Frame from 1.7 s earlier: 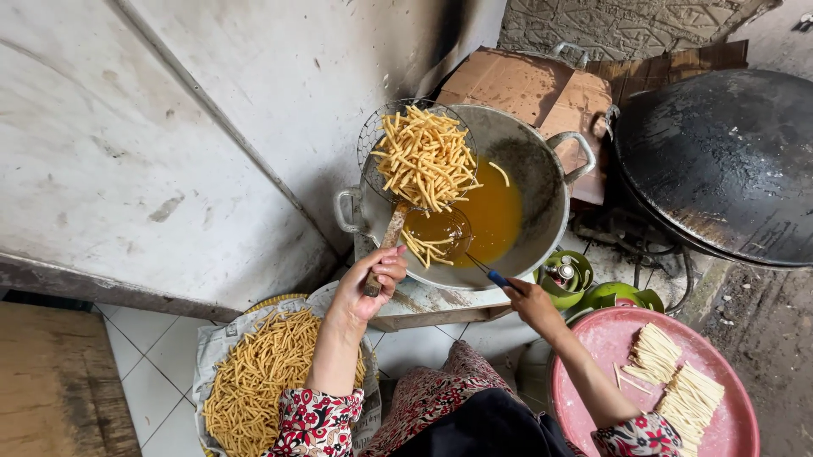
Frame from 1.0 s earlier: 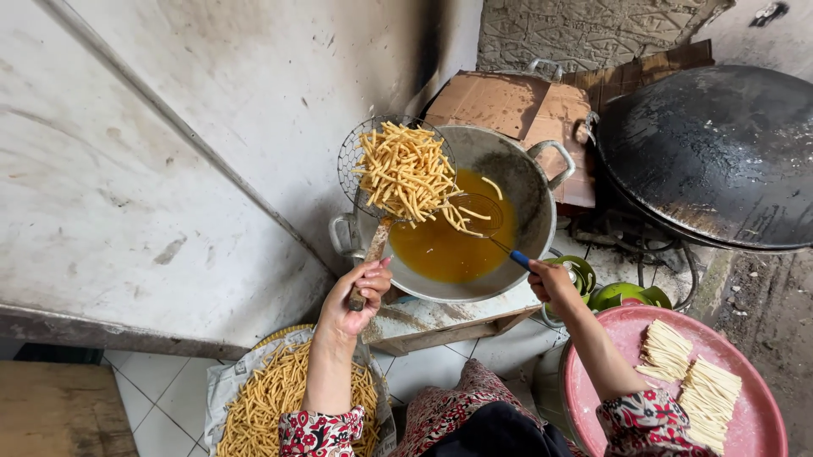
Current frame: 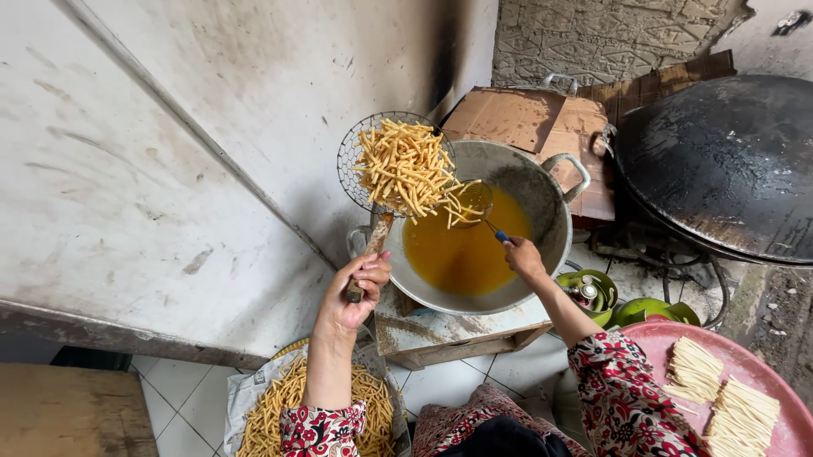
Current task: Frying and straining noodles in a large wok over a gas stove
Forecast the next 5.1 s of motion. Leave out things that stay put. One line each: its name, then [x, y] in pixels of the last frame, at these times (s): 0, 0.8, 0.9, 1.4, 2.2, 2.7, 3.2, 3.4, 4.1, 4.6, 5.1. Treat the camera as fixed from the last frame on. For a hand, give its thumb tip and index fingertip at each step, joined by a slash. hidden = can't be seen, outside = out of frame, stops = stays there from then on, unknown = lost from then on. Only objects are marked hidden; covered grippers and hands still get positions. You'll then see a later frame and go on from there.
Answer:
large wire strainer with wooden handle: [393, 188] [393, 208] [397, 215] [425, 226] [416, 224] [411, 214] [407, 220] [415, 219] [438, 222] [424, 210] [423, 202]
small wire skimmer with blue handle: [480, 215] [484, 211] [505, 200] [473, 178] [518, 192] [502, 233] [511, 169] [480, 169] [476, 182] [558, 209] [502, 232]
left hand: [368, 256]/[386, 249] [373, 271]/[384, 267] [379, 275]/[390, 271] [406, 281]/[418, 279] [401, 273]/[414, 272] [394, 270]/[407, 268] [396, 273]/[409, 270] [403, 275]/[416, 272] [419, 273]/[433, 273] [408, 259]/[420, 257] [400, 254]/[413, 253]
right hand: [505, 243]/[507, 242] [518, 243]/[520, 240] [535, 237]/[536, 234] [517, 234]/[517, 213] [553, 255]/[557, 230] [534, 268]/[534, 259] [544, 236]/[549, 220] [517, 228]/[519, 213] [525, 244]/[512, 218] [584, 276]/[587, 253] [564, 291]/[545, 263]

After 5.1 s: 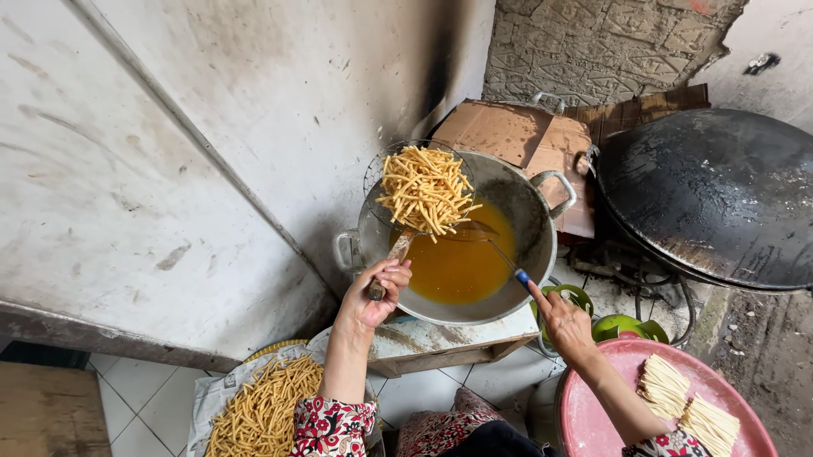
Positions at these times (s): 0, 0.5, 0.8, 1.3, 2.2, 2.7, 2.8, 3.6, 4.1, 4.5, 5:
large wire strainer with wooden handle: [415, 211] [411, 211] [412, 210] [409, 213] [403, 216] [401, 208] [401, 184] [406, 179] [417, 236] [418, 181] [439, 227]
small wire skimmer with blue handle: [490, 244] [489, 256] [476, 256] [474, 255] [480, 252] [513, 256] [530, 222] [553, 172] [542, 189] [546, 200] [460, 262]
left hand: [390, 262]/[403, 261] [391, 258]/[405, 257] [391, 258]/[406, 258] [387, 259]/[399, 261] [385, 261]/[397, 262] [381, 259]/[398, 257] [379, 255]/[399, 249] [382, 263]/[401, 254] [394, 298]/[410, 291] [391, 277]/[409, 267] [405, 306]/[424, 302]
right hand: [548, 304]/[530, 277] [548, 320]/[529, 293] [533, 321]/[517, 293] [534, 323]/[521, 292] [544, 314]/[539, 284] [568, 314]/[566, 302] [572, 305]/[565, 293] [557, 256]/[556, 253] [556, 272]/[557, 267] [556, 275]/[551, 275] [485, 301]/[474, 304]

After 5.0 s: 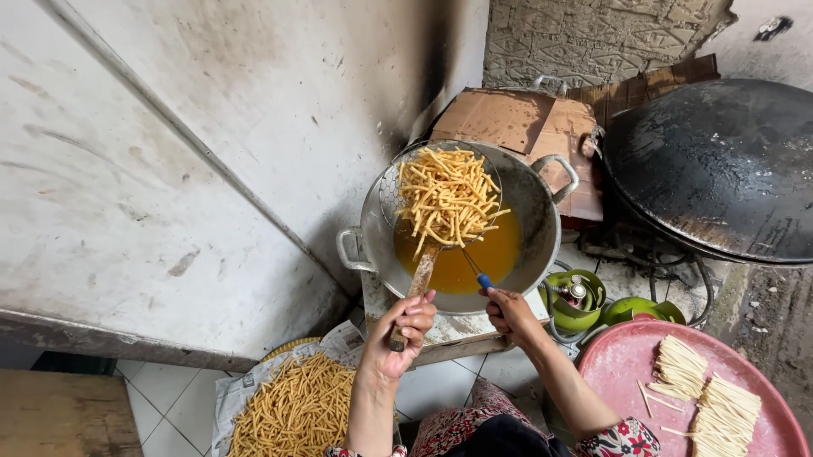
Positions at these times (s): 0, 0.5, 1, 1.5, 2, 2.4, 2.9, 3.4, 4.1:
large wire strainer with wooden handle: [440, 218] [438, 229] [445, 232] [447, 218] [449, 209] [445, 241] [439, 222] [432, 228] [438, 232]
small wire skimmer with blue handle: [465, 253] [464, 262] [470, 268] [472, 259] [472, 252] [471, 274] [480, 256] [545, 235] [449, 244]
left hand: [410, 298]/[428, 294] [412, 317]/[432, 309] [423, 328]/[442, 317] [424, 328]/[443, 313] [424, 326]/[443, 309] [427, 332]/[446, 322] [419, 325]/[438, 311] [417, 322]/[435, 310] [444, 307]/[453, 301]
right hand: [492, 290]/[481, 293] [483, 300]/[476, 300] [487, 308]/[479, 307] [491, 306]/[483, 303] [491, 300]/[483, 296] [490, 316]/[482, 315] [507, 303]/[501, 303] [562, 301]/[575, 285] [510, 307]/[507, 287]

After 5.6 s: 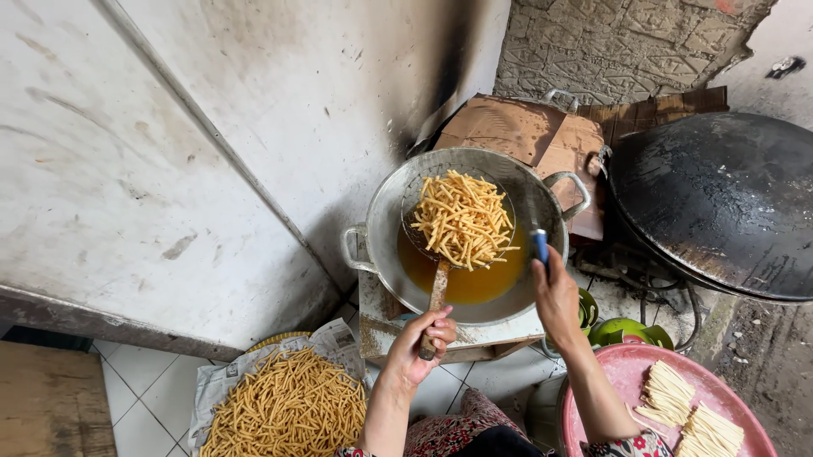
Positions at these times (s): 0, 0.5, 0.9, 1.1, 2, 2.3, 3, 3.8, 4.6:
large wire strainer with wooden handle: [452, 237] [441, 216] [446, 217] [446, 202] [455, 207] [451, 234] [451, 225] [446, 210] [435, 215]
small wire skimmer with blue handle: [526, 206] [493, 250] [466, 250] [472, 237] [480, 240] [473, 261] [474, 256] [474, 244] [507, 245]
left hand: [437, 312]/[444, 309] [417, 306]/[434, 298] [417, 307]/[433, 299] [419, 297]/[436, 286] [422, 309]/[442, 297] [425, 317]/[443, 311] [425, 318]/[443, 309] [417, 318]/[437, 304] [410, 318]/[428, 304]
right hand: [536, 263]/[543, 246] [514, 297]/[505, 298] [488, 287]/[478, 288] [488, 271]/[487, 281] [493, 284]/[494, 290] [488, 298]/[490, 303] [489, 296]/[488, 299] [489, 289]/[486, 290] [527, 297]/[525, 307]

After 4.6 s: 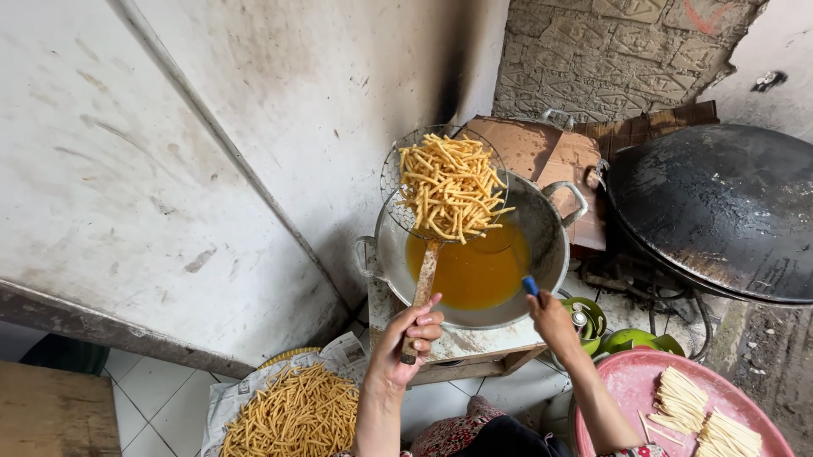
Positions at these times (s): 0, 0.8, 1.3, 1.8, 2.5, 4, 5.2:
large wire strainer with wooden handle: [441, 212] [422, 232] [425, 230] [432, 228] [443, 208] [450, 235] [447, 206]
small wire skimmer with blue handle: [511, 246] [554, 210] [540, 230] [467, 269] [467, 244] [472, 266] [472, 244]
right hand: [532, 296]/[530, 306] [561, 290]/[569, 275] [548, 290]/[549, 294] [498, 307]/[486, 314] [487, 281]/[483, 286] [489, 302]/[492, 307] [498, 286]/[489, 293]

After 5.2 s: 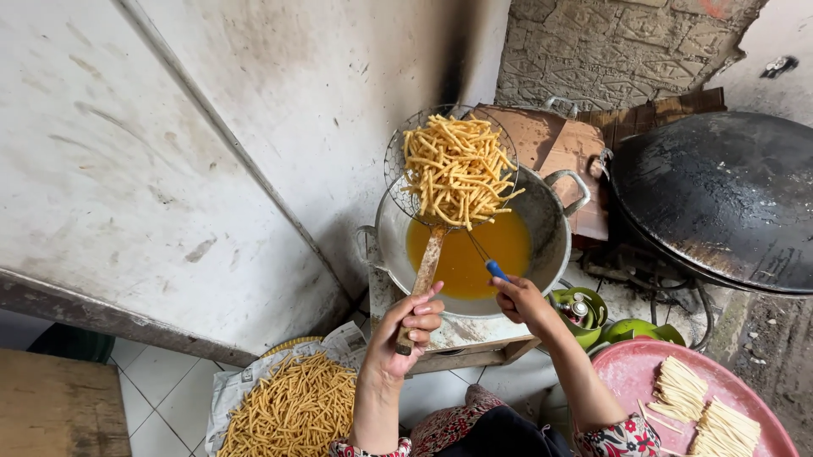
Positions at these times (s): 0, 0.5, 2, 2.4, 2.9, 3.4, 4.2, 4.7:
large wire strainer with wooden handle: [447, 198] [426, 206] [432, 219] [438, 204] [445, 213] [442, 228] [445, 211] [447, 225]
small wire skimmer with blue handle: [473, 236] [521, 226] [459, 251] [463, 239] [467, 247] [465, 259] [468, 249] [467, 259]
left hand: [419, 297]/[438, 286] [411, 298]/[427, 287] [415, 305]/[433, 297] [418, 299]/[434, 290] [420, 298]/[436, 292] [425, 306]/[439, 300] [420, 305]/[437, 297] [423, 312]/[441, 305]
right hand: [498, 279]/[489, 286] [537, 284]/[539, 293] [481, 286]/[472, 288] [482, 279]/[475, 280] [483, 282]/[476, 284] [484, 291]/[478, 294] [483, 289]/[477, 290] [483, 297]/[478, 298]

